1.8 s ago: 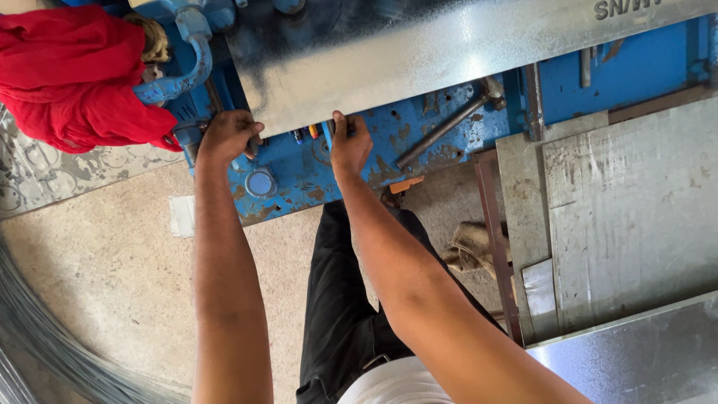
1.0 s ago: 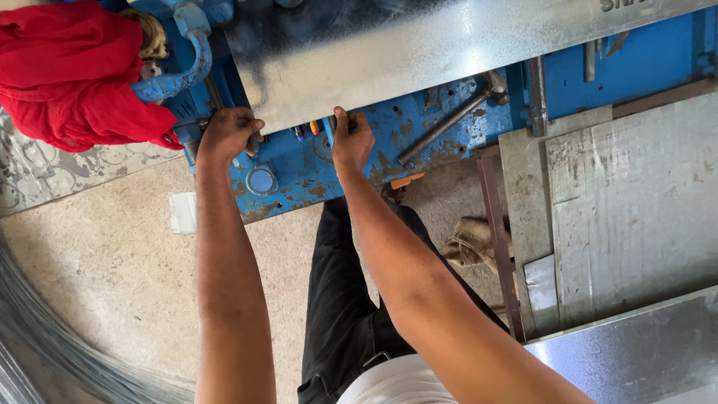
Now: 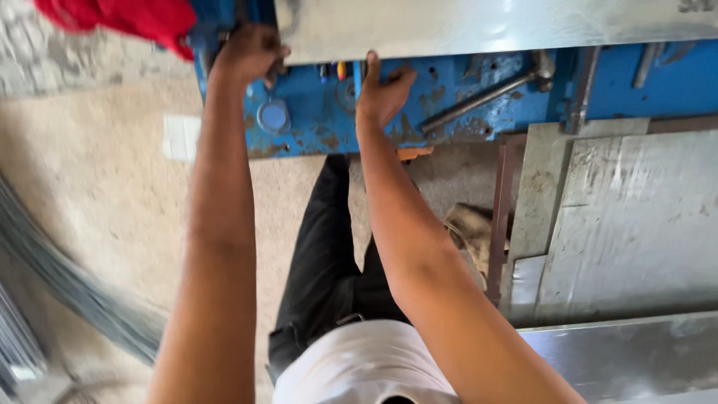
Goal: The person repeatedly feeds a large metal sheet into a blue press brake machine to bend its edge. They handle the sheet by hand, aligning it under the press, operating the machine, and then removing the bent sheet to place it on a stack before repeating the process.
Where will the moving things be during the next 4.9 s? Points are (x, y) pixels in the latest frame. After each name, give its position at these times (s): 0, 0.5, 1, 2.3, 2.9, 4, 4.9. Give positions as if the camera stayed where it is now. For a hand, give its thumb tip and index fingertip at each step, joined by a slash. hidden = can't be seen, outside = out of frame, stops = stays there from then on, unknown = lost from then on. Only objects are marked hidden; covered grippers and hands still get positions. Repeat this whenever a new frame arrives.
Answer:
long galvanized metal sheet with printed logo: (494, 22) outside outside outside outside outside outside
left hand: (289, 49)/(283, 54) (257, 128)/(255, 133) (272, 117)/(251, 101) (377, 149)/(358, 79) (384, 134)/(361, 76) (396, 140)/(369, 130) (487, 196)/(479, 195)
right hand: (371, 50)/(390, 74) (339, 111)/(380, 92) (369, 112)/(383, 83) (437, 117)/(437, 63) (439, 109)/(439, 60) (560, 254)/(560, 244) (481, 306)/(481, 299)

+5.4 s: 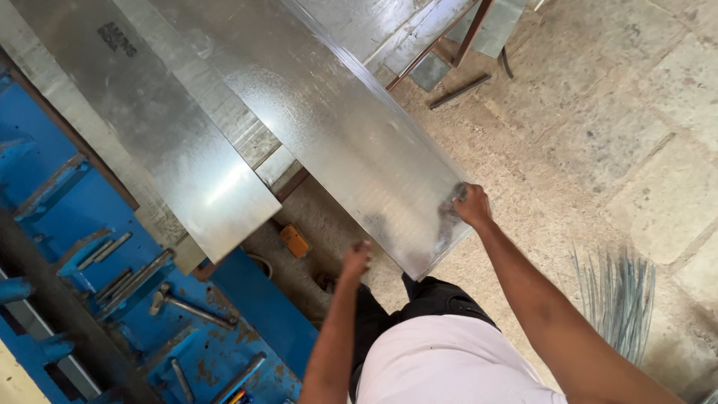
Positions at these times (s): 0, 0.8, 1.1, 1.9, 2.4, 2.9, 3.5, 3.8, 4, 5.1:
long plain galvanized metal sheet: (309, 101) (334, 136) (324, 141) (266, 140) (230, 108) (212, 139) (227, 181) (202, 219) (185, 215) (203, 195)
left hand: (369, 241)/(364, 243) (386, 251)/(377, 256) (381, 256)/(375, 263) (327, 279)/(335, 278) (329, 284)/(335, 287) (319, 320)/(330, 322) (320, 315)/(330, 308) (304, 348)/(299, 348) (306, 352)/(300, 355) (281, 369)/(285, 366)
right hand: (452, 200)/(461, 183) (453, 183)/(462, 186) (443, 181)/(457, 186) (399, 215)/(415, 220) (390, 211)/(405, 216) (361, 234)/(371, 235) (341, 267)/(356, 269) (324, 298)/(334, 296) (320, 307)/(331, 302) (277, 224)/(286, 219)

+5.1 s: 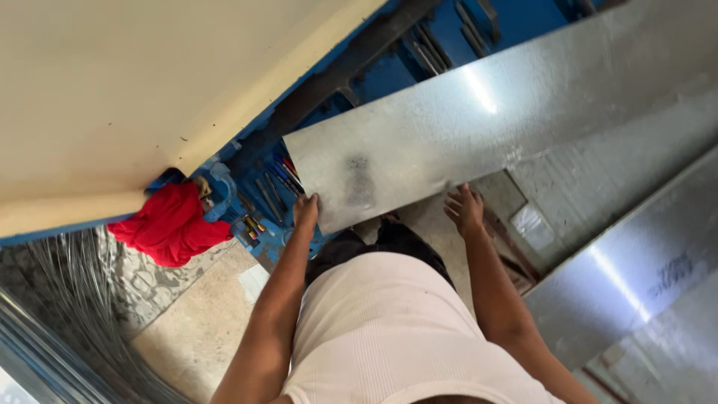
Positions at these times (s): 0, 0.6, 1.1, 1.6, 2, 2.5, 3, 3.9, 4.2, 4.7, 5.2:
long plain galvanized metal sheet: (499, 112) (489, 110) (488, 115) (466, 97) (443, 86) (417, 71) (393, 77) (374, 61) (371, 66) (305, 105) (329, 87)
left hand: (316, 191)/(314, 193) (288, 216)/(294, 216) (300, 179)/(302, 188) (273, 166)/(273, 172) (280, 181)/(267, 182) (267, 190)/(255, 196) (258, 188)/(248, 199) (236, 156)/(228, 168) (252, 157)/(239, 168) (233, 152)/(218, 162) (241, 137)/(216, 145)
right hand: (465, 186)/(461, 187) (488, 158)/(494, 161) (511, 164)/(507, 162) (478, 151)/(475, 150) (461, 144)/(458, 141) (437, 131)/(431, 134) (394, 170)/(391, 173) (406, 198)/(404, 203) (414, 188)/(412, 190) (293, 139)/(293, 143) (283, 123)/(288, 134)

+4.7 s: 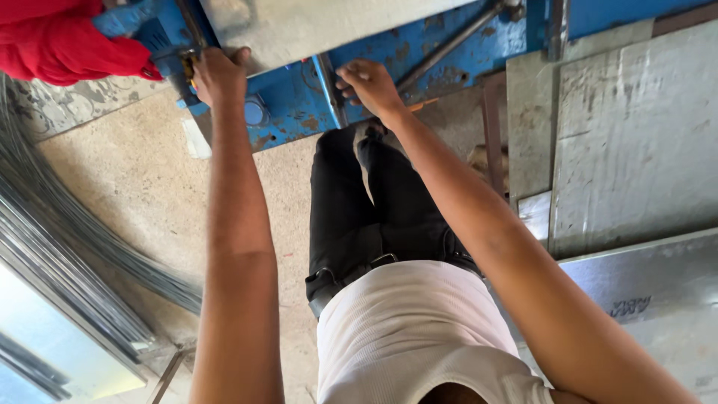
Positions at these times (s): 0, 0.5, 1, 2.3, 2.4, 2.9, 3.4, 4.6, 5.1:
long plain galvanized metal sheet: (370, 17) (418, 7) (440, 75) (478, 17) (480, 12) (474, 10) (471, 7) outside outside
left hand: (250, 52)/(225, 60) (266, 33)/(226, 31) (303, 82)/(295, 73) (270, 84)/(251, 86) (270, 84)/(251, 90) (269, 83)/(256, 94) (268, 84)/(256, 95) (267, 111)/(269, 122) unknown
right hand: (343, 72)/(341, 76) (335, 39)/(336, 56) (383, 101)/(380, 119) (358, 80)/(358, 93) (358, 78)/(358, 92) (361, 76)/(359, 90) (356, 72)/(354, 86) (344, 94)/(347, 103) (373, 93)/(373, 90)

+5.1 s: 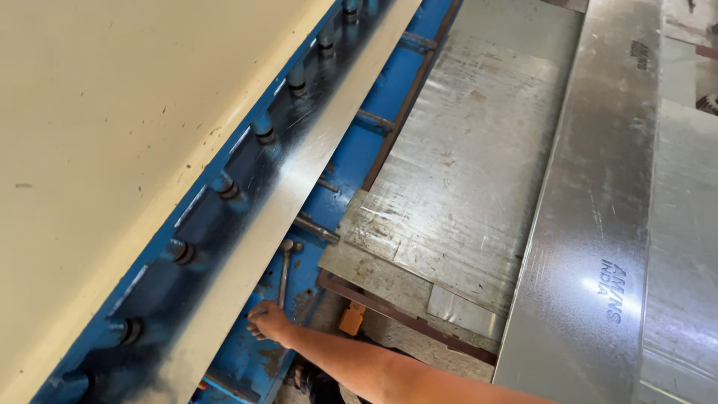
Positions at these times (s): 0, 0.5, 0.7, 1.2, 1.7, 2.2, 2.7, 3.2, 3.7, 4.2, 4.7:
long plain galvanized metal sheet: (278, 190) (274, 197) (264, 226) (287, 222) (278, 233) (275, 237) (274, 235) (271, 239) (270, 238) (272, 227) (279, 213)
right hand: (249, 317)/(249, 315) (257, 303)/(249, 281) (259, 318)/(249, 299) (265, 308)/(270, 313) (258, 311)/(262, 314) (255, 312)/(256, 319) (249, 318)/(248, 313) (247, 318)/(248, 320) (245, 318)/(246, 318) (240, 320)/(242, 322) (234, 318)/(239, 320)

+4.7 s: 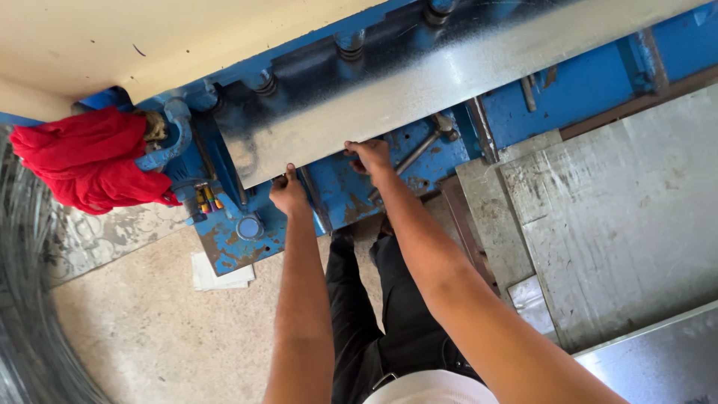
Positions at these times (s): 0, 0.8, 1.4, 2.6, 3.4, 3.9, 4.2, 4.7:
long plain galvanized metal sheet: (454, 67) (483, 77) (491, 58) (497, 94) (613, 212) (603, 229) (668, 223) (668, 223)
left hand: (291, 165)/(295, 182) (300, 177)/(298, 180) (296, 178)/(299, 189) (259, 215)/(253, 225) (379, 294)/(370, 289) (433, 292)/(432, 284) (443, 281)/(428, 275) (411, 378)/(408, 364)
right hand: (346, 145)/(349, 149) (354, 150)/(361, 141) (350, 154)/(355, 152) (352, 174)/(354, 170) (515, 290)/(507, 285) (547, 384)/(549, 379) outside outside

